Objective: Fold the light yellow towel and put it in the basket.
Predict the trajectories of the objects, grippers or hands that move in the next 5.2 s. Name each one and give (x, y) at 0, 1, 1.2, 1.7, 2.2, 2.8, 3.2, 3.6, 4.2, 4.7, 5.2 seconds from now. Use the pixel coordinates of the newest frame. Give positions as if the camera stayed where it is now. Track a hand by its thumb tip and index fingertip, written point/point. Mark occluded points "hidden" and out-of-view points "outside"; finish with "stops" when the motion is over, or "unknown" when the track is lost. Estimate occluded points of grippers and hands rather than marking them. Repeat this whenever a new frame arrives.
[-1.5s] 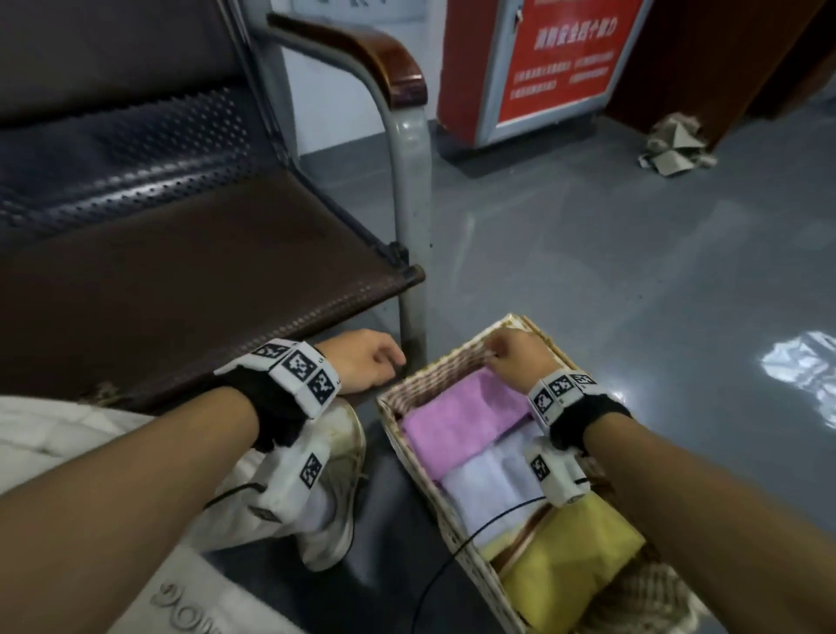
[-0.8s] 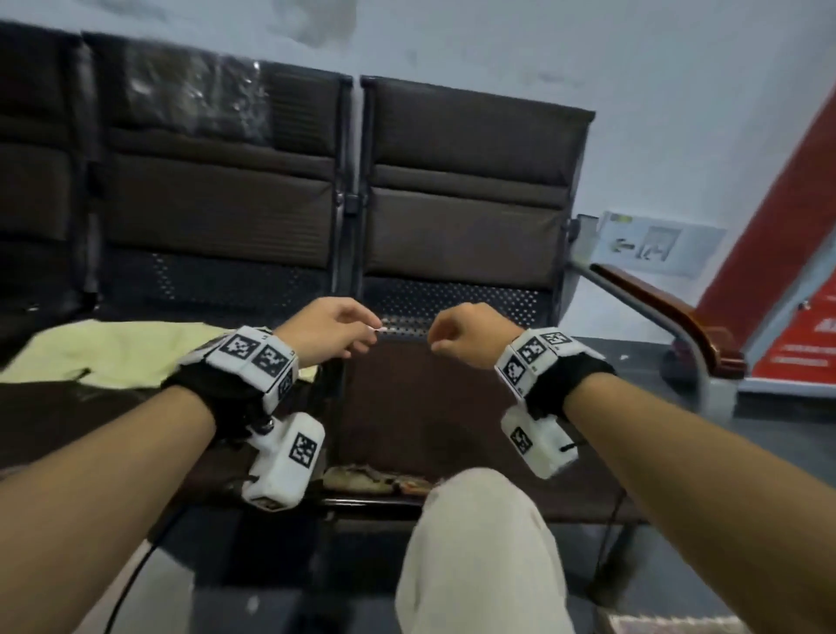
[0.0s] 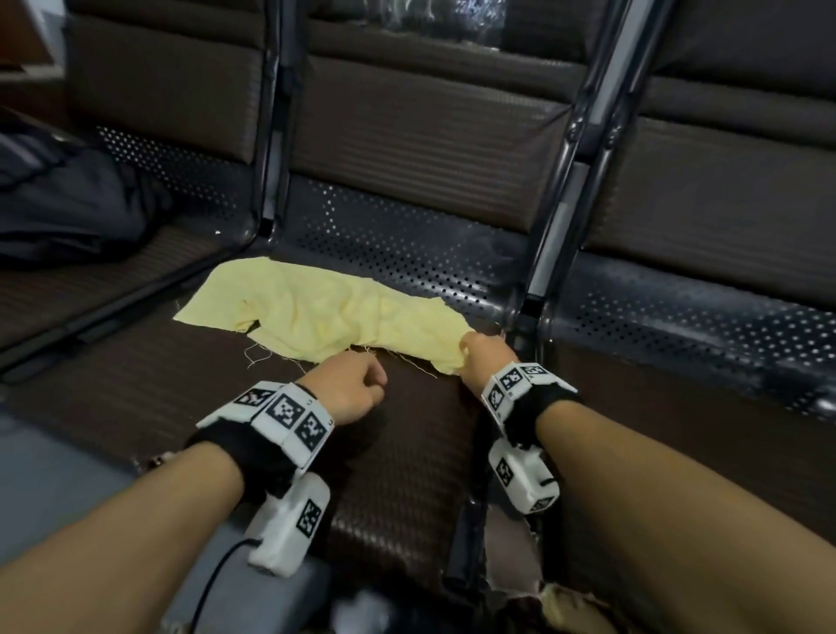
light yellow towel: (329, 314) outside outside outside outside (807, 599) (773, 579) (727, 548) (789, 610) (797, 608) outside
left hand: (380, 388)/(385, 380) (725, 368)/(699, 412) (703, 353)/(685, 388) (689, 378)/(688, 401) (640, 441)/(634, 416) (689, 444)/(670, 427) (664, 434)/(662, 450) (645, 389)/(621, 408) (645, 401)/(637, 393) (660, 444)/(621, 427) (642, 323)/(647, 339)
right hand: (464, 369)/(464, 350) outside (772, 426)/(790, 426) (722, 407)/(720, 398) outside/(802, 363) (719, 478)/(724, 471) (687, 497)/(713, 516) (675, 514)/(692, 493) (700, 438)/(689, 410) (705, 393)/(705, 405) (787, 356)/(784, 348)

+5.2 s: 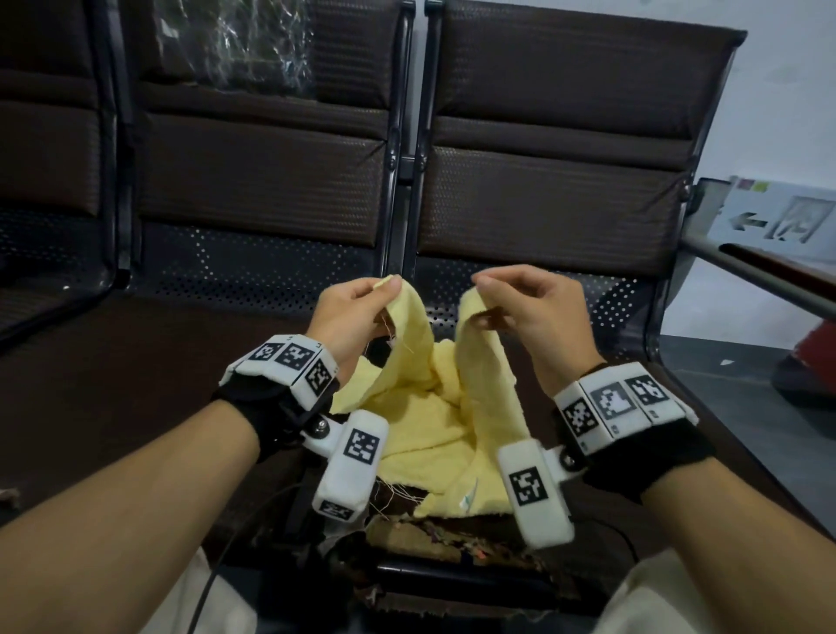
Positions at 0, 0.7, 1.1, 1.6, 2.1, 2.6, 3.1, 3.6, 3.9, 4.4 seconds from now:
light yellow towel: (434, 412) (443, 423) (436, 420) (438, 414) (401, 398) (406, 409) (403, 404) (427, 374) (459, 350) (477, 397)
left hand: (398, 283)/(409, 296) (434, 321)/(445, 322) (441, 315)/(453, 328) (425, 306)/(440, 313) (308, 284)/(314, 299) (287, 300)/(300, 307) (275, 293)/(281, 299) (292, 273)/(306, 277) (258, 196)/(279, 205) (311, 231)/(332, 231)
right hand: (479, 285)/(474, 280) (449, 326)/(442, 327) (447, 320)/(456, 321) (443, 333)/(458, 341) (510, 423)/(531, 406) (533, 408)/(533, 394) (531, 398)/(556, 385) (588, 301)/(587, 304) (675, 213)/(664, 212) (646, 255)/(630, 273)

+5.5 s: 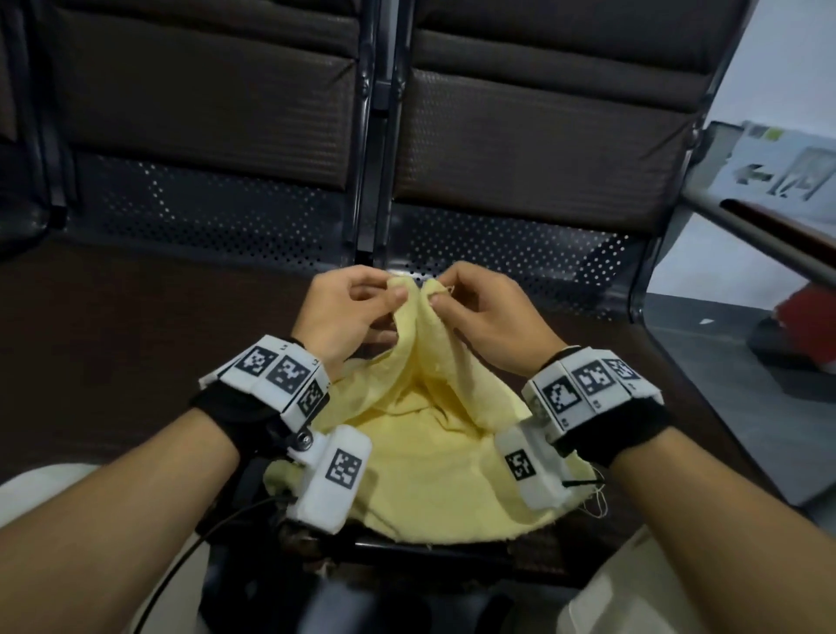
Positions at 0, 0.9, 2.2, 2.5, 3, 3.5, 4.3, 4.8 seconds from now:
light yellow towel: (428, 431) (432, 443) (497, 399) (483, 300) (509, 208) (481, 521) (450, 422) (467, 452)
left hand: (407, 290)/(407, 286) (399, 289)/(421, 296) (354, 156)/(367, 105) (361, 19)/(354, 63) (394, 136)/(410, 133) (412, 416)/(415, 419) (423, 423)/(428, 397) (402, 449)/(401, 458)
right hand: (426, 296)/(430, 300) (417, 310)/(436, 311) (604, 15)/(585, 19) (592, 11)/(576, 49) (608, 171)/(598, 148) (545, 426)/(530, 440) (485, 508)/(467, 450) (523, 467)/(499, 445)

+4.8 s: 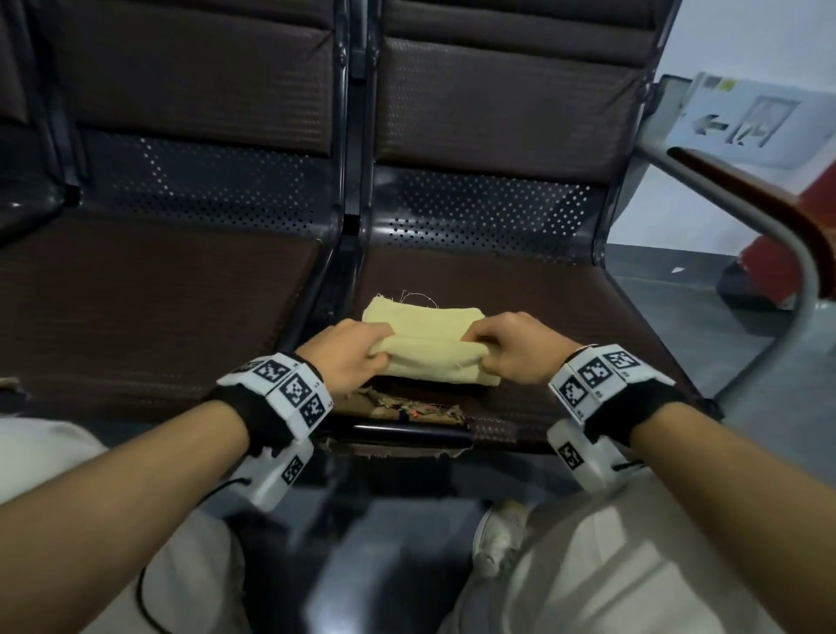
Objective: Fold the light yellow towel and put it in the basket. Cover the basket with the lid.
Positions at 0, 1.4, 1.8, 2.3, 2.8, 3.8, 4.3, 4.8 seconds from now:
light yellow towel: (426, 342) (422, 343) (490, 268) outside outside outside stops
left hand: (383, 354)/(381, 361) (423, 339)/(408, 272) (486, 294)/(477, 273) (835, 434)/(797, 401) outside outside (807, 441)/(815, 450) outside
right hand: (477, 365)/(460, 351) (431, 303)/(445, 290) (519, 213)/(531, 180) outside outside outside (798, 517)/(791, 521) outside

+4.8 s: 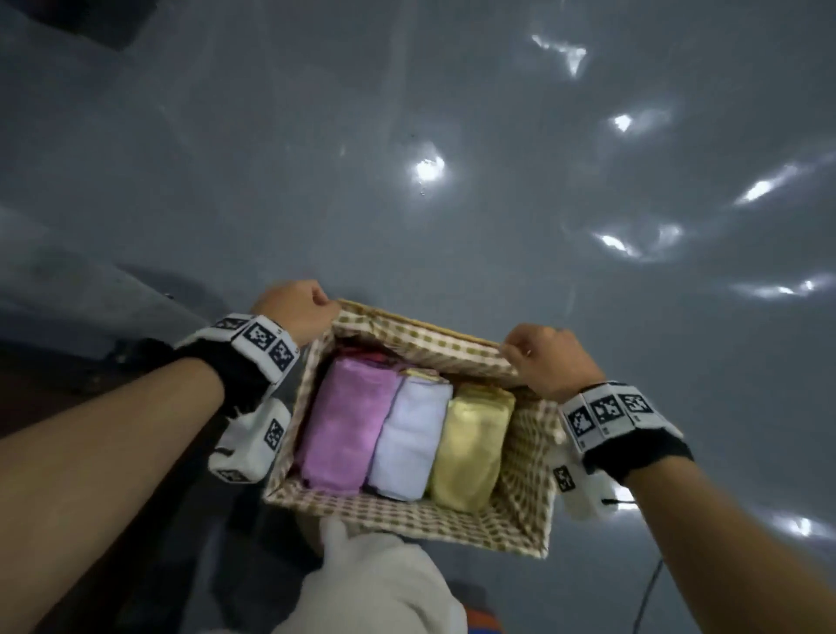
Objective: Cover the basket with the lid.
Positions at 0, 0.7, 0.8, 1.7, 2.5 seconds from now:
woven wicker basket lid: (421, 327) (454, 330) (453, 309) (448, 393) (427, 415)
left hand: (339, 303)/(331, 312) (353, 290)/(339, 302) (352, 288)/(340, 284) (268, 347)/(296, 351) (311, 459)/(291, 412)
right hand: (508, 349)/(509, 355) (554, 356)/(553, 368) (550, 359)/(551, 370) (645, 435)/(604, 418) (522, 502)/(546, 474)

